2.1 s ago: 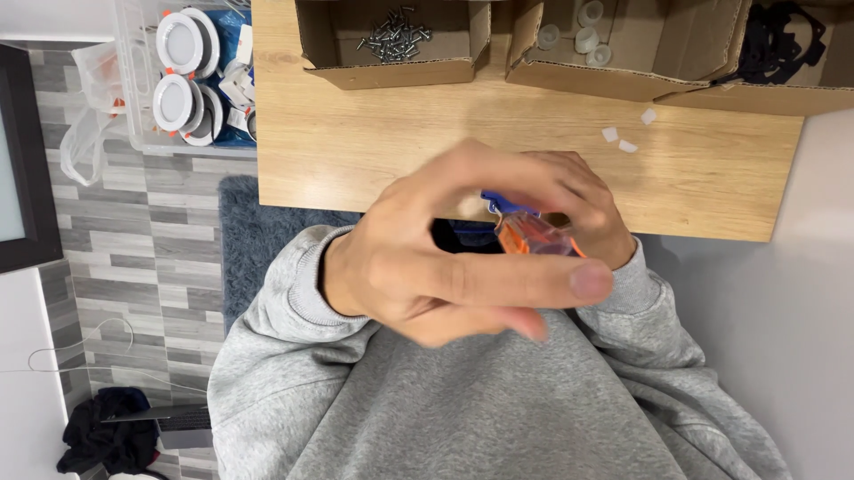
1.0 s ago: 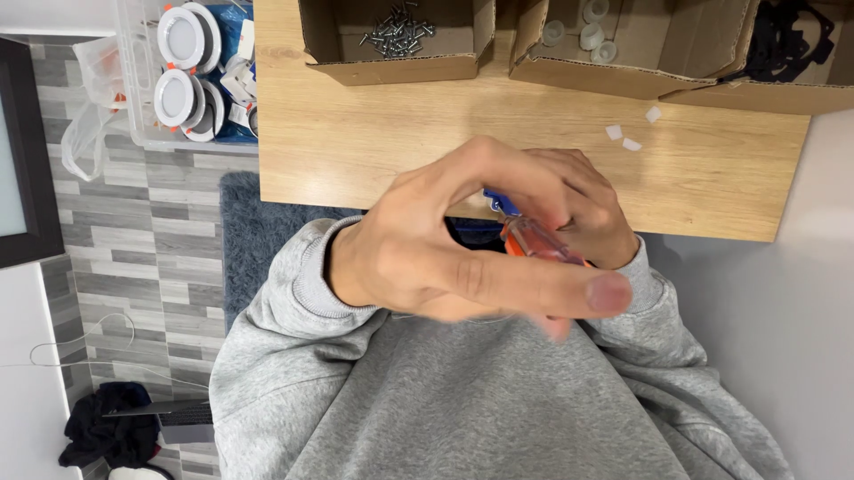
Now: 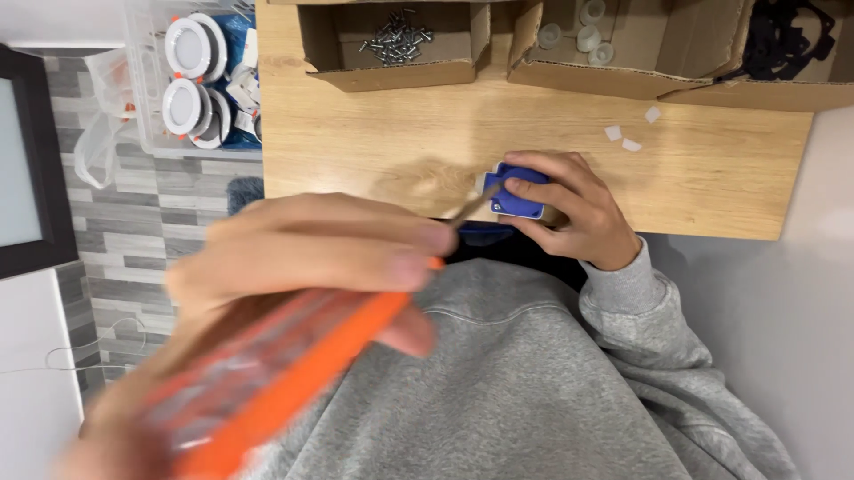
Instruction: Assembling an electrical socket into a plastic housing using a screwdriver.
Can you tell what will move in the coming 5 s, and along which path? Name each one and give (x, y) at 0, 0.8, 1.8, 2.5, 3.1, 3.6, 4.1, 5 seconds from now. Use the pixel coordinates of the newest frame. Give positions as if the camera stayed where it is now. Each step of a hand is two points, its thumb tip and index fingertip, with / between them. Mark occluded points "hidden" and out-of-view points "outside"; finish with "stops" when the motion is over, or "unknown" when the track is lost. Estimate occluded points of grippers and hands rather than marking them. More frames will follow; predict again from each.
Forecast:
orange-handled screwdriver: (320, 340) (338, 37) (277, 243) (346, 286) (347, 301) (310, 293) (329, 255) (467, 226)
small silver screw: (496, 207) (498, 202) (496, 208) (496, 208) (496, 208) (496, 208) (496, 173) (496, 167)
small silver screw: hidden hidden (515, 160) (544, 279) (534, 294) (498, 261) (506, 219) hidden
left hand: (397, 347)/(412, 268) (388, 48)/(282, 37) (300, 263)/(125, 295) (341, 304)/(229, 287) (354, 316)/(226, 309) (311, 313)/(164, 331) (354, 275)/(192, 275) (462, 242)/(481, 210)
right hand: (499, 218)/(511, 187) (500, 206)/(504, 166) (540, 224)/(560, 170) (542, 269)/(555, 264) (533, 284)/(541, 282) (525, 248)/(519, 218) (499, 215)/(508, 157) (500, 207)/(511, 151)

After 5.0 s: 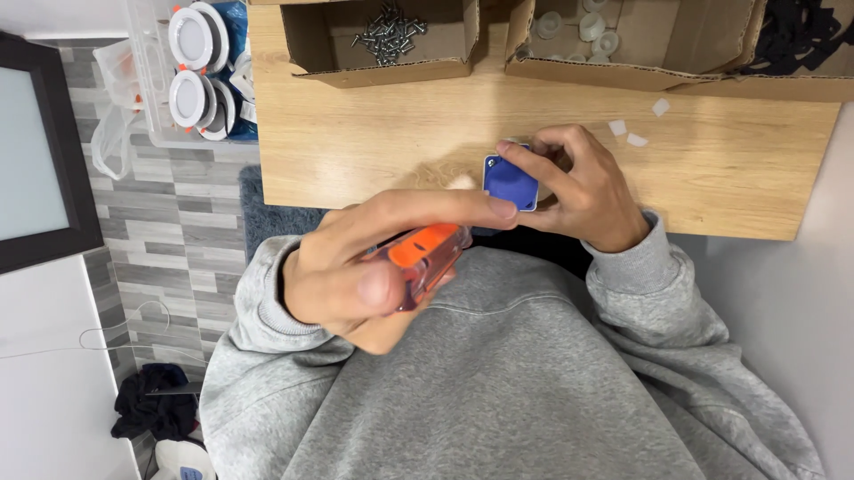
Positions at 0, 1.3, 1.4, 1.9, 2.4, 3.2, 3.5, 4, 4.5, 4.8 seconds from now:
orange-handled screwdriver: (430, 253) (430, 276) (422, 282) (419, 278) (435, 274) (423, 277) (429, 272) (442, 273) (447, 270) (438, 279)
left hand: (429, 266)/(439, 242) (441, 317)/(431, 321) (411, 307)/(433, 323) (422, 309)/(431, 321) (441, 348)/(443, 322) (408, 280)/(423, 306) (453, 299)/(429, 308) (455, 310)/(456, 317) (467, 329)/(467, 273) (434, 293)/(470, 310)

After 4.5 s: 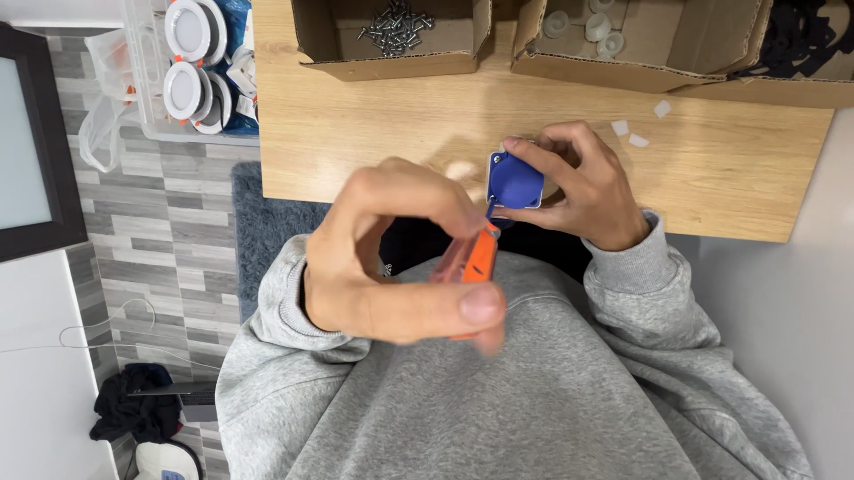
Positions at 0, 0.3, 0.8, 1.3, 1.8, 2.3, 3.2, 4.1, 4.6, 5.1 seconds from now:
orange-handled screwdriver: (471, 259) (464, 267) (466, 278) (465, 280) (466, 268) (480, 274) (506, 261) (499, 253) (485, 247) (478, 280)
small silver screw: (492, 200) (493, 199) (494, 200) (493, 201) (496, 202) (496, 203) hidden hidden hidden (513, 184)
left hand: (488, 319)/(494, 260) (458, 281)/(498, 297) (484, 304)/(504, 325) (470, 298)/(504, 323) (457, 290)/(504, 320) (501, 301)/(519, 319) (488, 285)/(532, 304) (514, 270)/(514, 255) (509, 301)/(516, 234) (502, 342)/(510, 235)
right hand: (493, 208)/(512, 142) (495, 201)/(512, 142) (494, 207)/(512, 142) (493, 208)/(512, 141) (493, 204)/(512, 143) (492, 203)/(512, 142) (500, 192)/(512, 143) (498, 196)/(513, 140) (496, 191)/(512, 139) (495, 202)/(513, 139)

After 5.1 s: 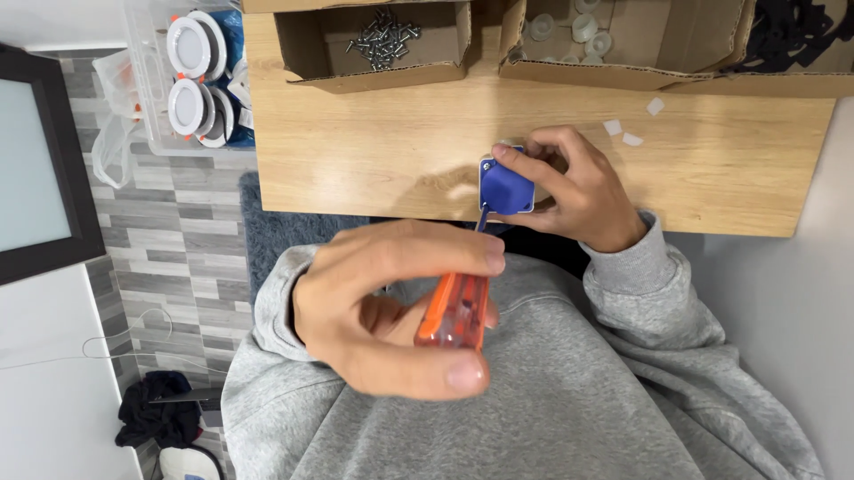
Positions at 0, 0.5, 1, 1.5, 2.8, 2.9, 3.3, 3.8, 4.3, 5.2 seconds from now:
orange-handled screwdriver: (456, 301) (246, 332) (274, 81) (289, 68) (330, 254) (328, 253) (326, 249) (336, 250) (278, 273) (366, 254)
small silver screw: (486, 207) (483, 201) (488, 195) (487, 194) (489, 200) (489, 200) (489, 200) (489, 200) (492, 199) (485, 154)
small silver screw: hidden hidden hidden hidden (540, 219) (535, 220) (527, 220) (514, 223) (481, 231) (493, 221)
left hand: (481, 361)/(486, 256) (317, 356)/(283, 276) (318, 83)/(197, 113) (330, 65)/(224, 74) (321, 274)/(191, 273) (319, 272)/(191, 271) (317, 267)/(193, 263) (336, 262)/(213, 261) (278, 293)/(129, 305) (411, 273)/(255, 295)
right hand: (490, 211)/(503, 148) (485, 213)/(499, 146) (489, 204)/(503, 140) (494, 191)/(499, 135) (524, 219)/(548, 199) (524, 218)/(547, 205) (523, 213)/(536, 211) (518, 213)/(524, 220) (528, 200)/(494, 177) (481, 208)/(504, 144)

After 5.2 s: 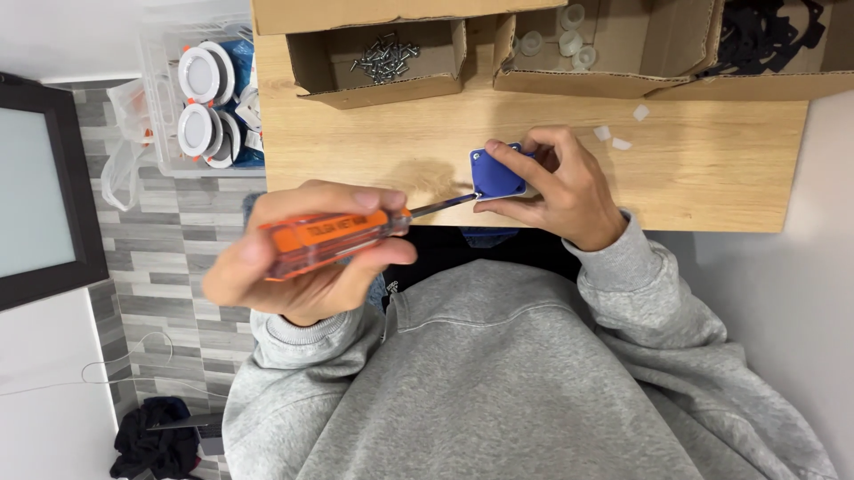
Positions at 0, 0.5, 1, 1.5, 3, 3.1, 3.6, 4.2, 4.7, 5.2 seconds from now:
orange-handled screwdriver: (363, 228) (443, 193) (463, 215) (459, 207) (464, 215) (456, 218) (463, 220) (456, 216) (455, 211) (445, 199)
left hand: (406, 253)/(262, 254) (440, 203)/(456, 185) (449, 219)/(467, 227) (490, 250)/(465, 217) (489, 275)/(483, 242) (453, 217)/(479, 235) (485, 252)/(483, 241) (440, 217)/(474, 234) (436, 210)/(478, 221) (433, 209)/(461, 212)
right hand: (475, 209)/(494, 145) (477, 205)/(504, 156) (480, 192)/(492, 145) (478, 196)/(492, 144) (479, 197)/(494, 145) (480, 193)/(494, 145) (481, 193)/(494, 145) (485, 189)/(494, 145) (486, 187)/(493, 145) (481, 194)/(493, 147)

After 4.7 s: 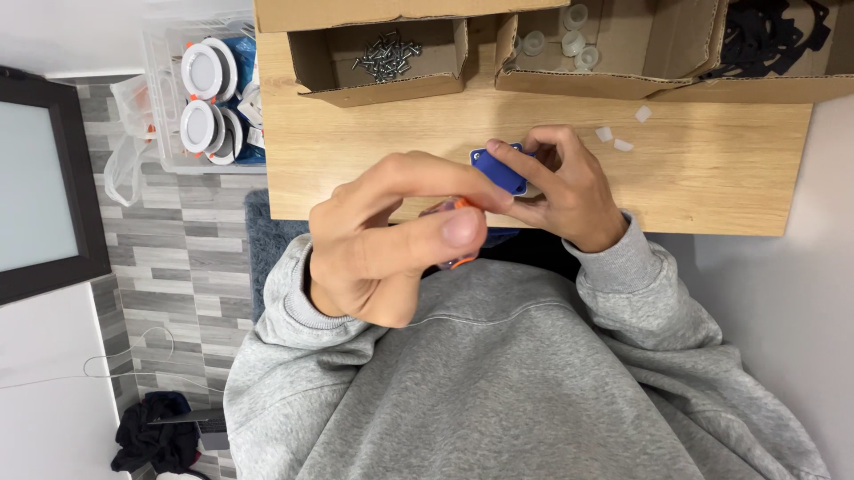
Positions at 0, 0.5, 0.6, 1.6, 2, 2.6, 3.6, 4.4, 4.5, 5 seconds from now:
orange-handled screwdriver: (454, 209) (444, 197) (443, 196) (462, 237) (477, 252) (497, 221) (472, 231) (228, 133) (243, 101) (307, 41)
left hand: (435, 209)/(476, 219) (432, 207)/(459, 210) (435, 216)/(467, 207) (488, 269)/(476, 204) (467, 268)/(491, 213) (474, 191)/(543, 216) (475, 229)/(498, 179) (184, 170)/(208, 117) (256, 122)/(198, 114) (357, 51)/(263, 27)
right hand: (487, 185)/(495, 144) (482, 193)/(494, 146) (482, 193)/(495, 146) (480, 203)/(481, 162) (483, 199)/(482, 161) (495, 207)/(476, 177) (488, 198)/(499, 179) (475, 190)/(479, 151) (476, 190)/(477, 150) (482, 187)/(479, 151)

